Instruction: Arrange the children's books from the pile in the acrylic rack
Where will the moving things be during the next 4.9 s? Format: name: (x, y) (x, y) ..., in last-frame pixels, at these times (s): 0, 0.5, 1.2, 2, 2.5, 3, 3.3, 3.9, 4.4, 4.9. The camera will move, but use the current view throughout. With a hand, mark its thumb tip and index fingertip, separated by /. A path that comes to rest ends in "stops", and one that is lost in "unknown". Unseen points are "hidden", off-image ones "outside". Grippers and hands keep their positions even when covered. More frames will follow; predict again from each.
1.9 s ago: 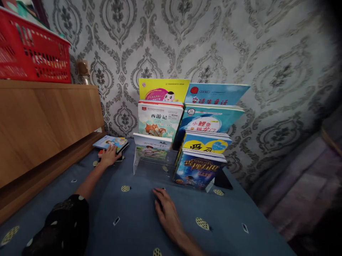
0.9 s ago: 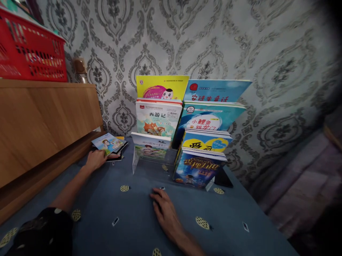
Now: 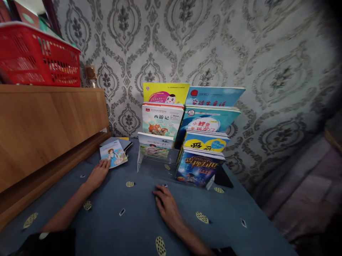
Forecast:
light blue book with a girl on the cover: (113, 154) (108, 190) (109, 200) (150, 227) (152, 228) (154, 230) stops
left hand: (103, 169)/(111, 162) (92, 216)/(103, 202) (106, 190)/(110, 182) (150, 202)/(146, 186) (152, 203)/(148, 190) (157, 207)/(157, 192) (163, 208)/(165, 194) (170, 210)/(171, 195) (170, 210)/(174, 199) (170, 214)/(176, 206)
right hand: (157, 197)/(151, 193) (157, 198)/(150, 194) (167, 215)/(161, 207) (172, 208)/(166, 198) (173, 207)/(167, 196) (175, 206)/(170, 191) (175, 206)/(170, 190) (175, 205)/(171, 190) (176, 204)/(171, 190) (174, 203)/(168, 192)

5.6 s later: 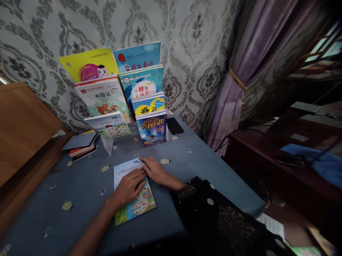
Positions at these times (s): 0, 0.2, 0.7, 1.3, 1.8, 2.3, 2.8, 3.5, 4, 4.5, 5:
left hand: (144, 182)/(150, 174) (147, 192)/(153, 183) (150, 215)/(160, 204) (145, 183)/(148, 171) (126, 172)/(127, 161) (118, 185)/(122, 172) (116, 220)/(124, 202) (136, 239)/(145, 211) (146, 231)/(150, 200) (120, 179)/(119, 168) (118, 179)/(119, 168)
right hand: (143, 163)/(137, 160) (142, 163)/(137, 160) (142, 168)/(137, 162) (141, 164)/(137, 161) (141, 166)/(137, 161) (142, 169)/(136, 164) (141, 169)/(136, 164) (141, 169)/(136, 164) (141, 169)/(136, 164) (129, 185)/(123, 179) (128, 174)/(128, 162)

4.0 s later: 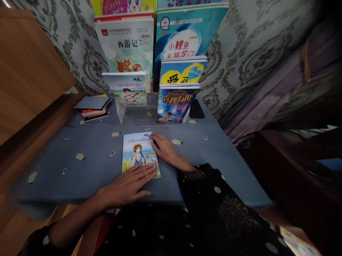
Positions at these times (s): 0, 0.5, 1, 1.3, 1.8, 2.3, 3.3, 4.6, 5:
left hand: (150, 193)/(158, 171) (129, 147)/(130, 137) (128, 147)/(130, 137) (128, 146)/(130, 136) (134, 154)/(132, 140) (141, 174)/(141, 155) (129, 141)/(127, 138) (131, 151)/(131, 139) (141, 147)/(143, 136)
right hand: (152, 143)/(147, 137) (138, 154)/(132, 147) (137, 144)/(139, 133) (140, 148)/(144, 135) (141, 165)/(144, 147) (148, 170)/(147, 155) (150, 165)/(146, 154) (154, 151)/(149, 145) (154, 152)/(149, 146)

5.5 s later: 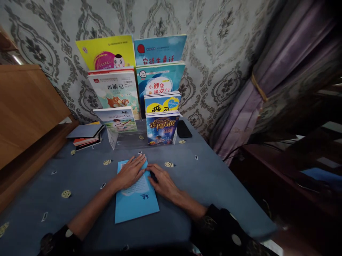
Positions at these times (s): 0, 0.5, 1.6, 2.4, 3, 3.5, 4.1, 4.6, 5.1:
light blue book with a girl on the cover: (135, 188) (135, 188) (135, 188) (135, 188) (135, 188) (133, 187) (137, 217) (119, 220) (132, 180)
left hand: (146, 170)/(149, 159) (146, 172)/(152, 163) (154, 235)/(164, 211) (132, 162)/(138, 157) (132, 163)/(138, 158) (133, 165)/(137, 159) (135, 188)/(143, 178) (114, 180)/(133, 187) unknown
right hand: (150, 177)/(143, 171) (153, 171)/(149, 165) (150, 173)/(144, 171) (133, 182)/(127, 173) (115, 233)/(104, 217) (145, 217)/(133, 196) (163, 240)/(139, 232) (138, 214)/(134, 206) (141, 166)/(135, 166)

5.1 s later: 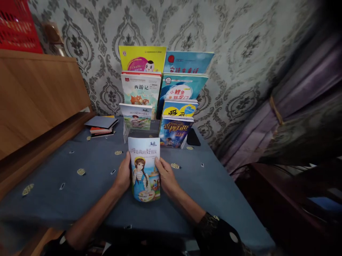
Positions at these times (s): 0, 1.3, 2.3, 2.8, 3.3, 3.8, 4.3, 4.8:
light blue book with a girl on the cover: (145, 169) (138, 174) (138, 174) (133, 175) stops
right hand: (155, 158)/(148, 159) (157, 166)/(151, 163) (155, 162)/(150, 154) (156, 159)/(152, 155) (157, 158)/(152, 155) (159, 158)/(154, 154) stops

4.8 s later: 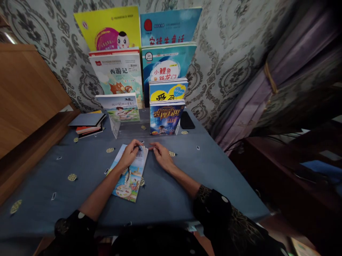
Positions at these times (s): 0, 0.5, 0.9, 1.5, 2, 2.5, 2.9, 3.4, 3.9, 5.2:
light blue book with a girl on the cover: (128, 171) (127, 172) (127, 172) (129, 172) (131, 174) (133, 175) (137, 173) (136, 172) (128, 174) (120, 106)
left hand: (138, 148)/(141, 146) (138, 151)/(141, 144) (147, 166)/(147, 152) (132, 175)/(129, 160) (117, 154)/(115, 152) (111, 153)/(112, 153) (122, 154)/(121, 158) (117, 148)/(120, 150) (101, 153)/(116, 156) (106, 106)/(106, 103)
right hand: (153, 148)/(148, 145) (154, 148)/(149, 145) (148, 154)/(143, 153) (142, 167)/(138, 164) (143, 172)/(137, 164) (144, 167)/(139, 159) (146, 164)/(142, 155) (147, 155)/(146, 147) (147, 163)/(142, 152) (134, 102)/(132, 104)

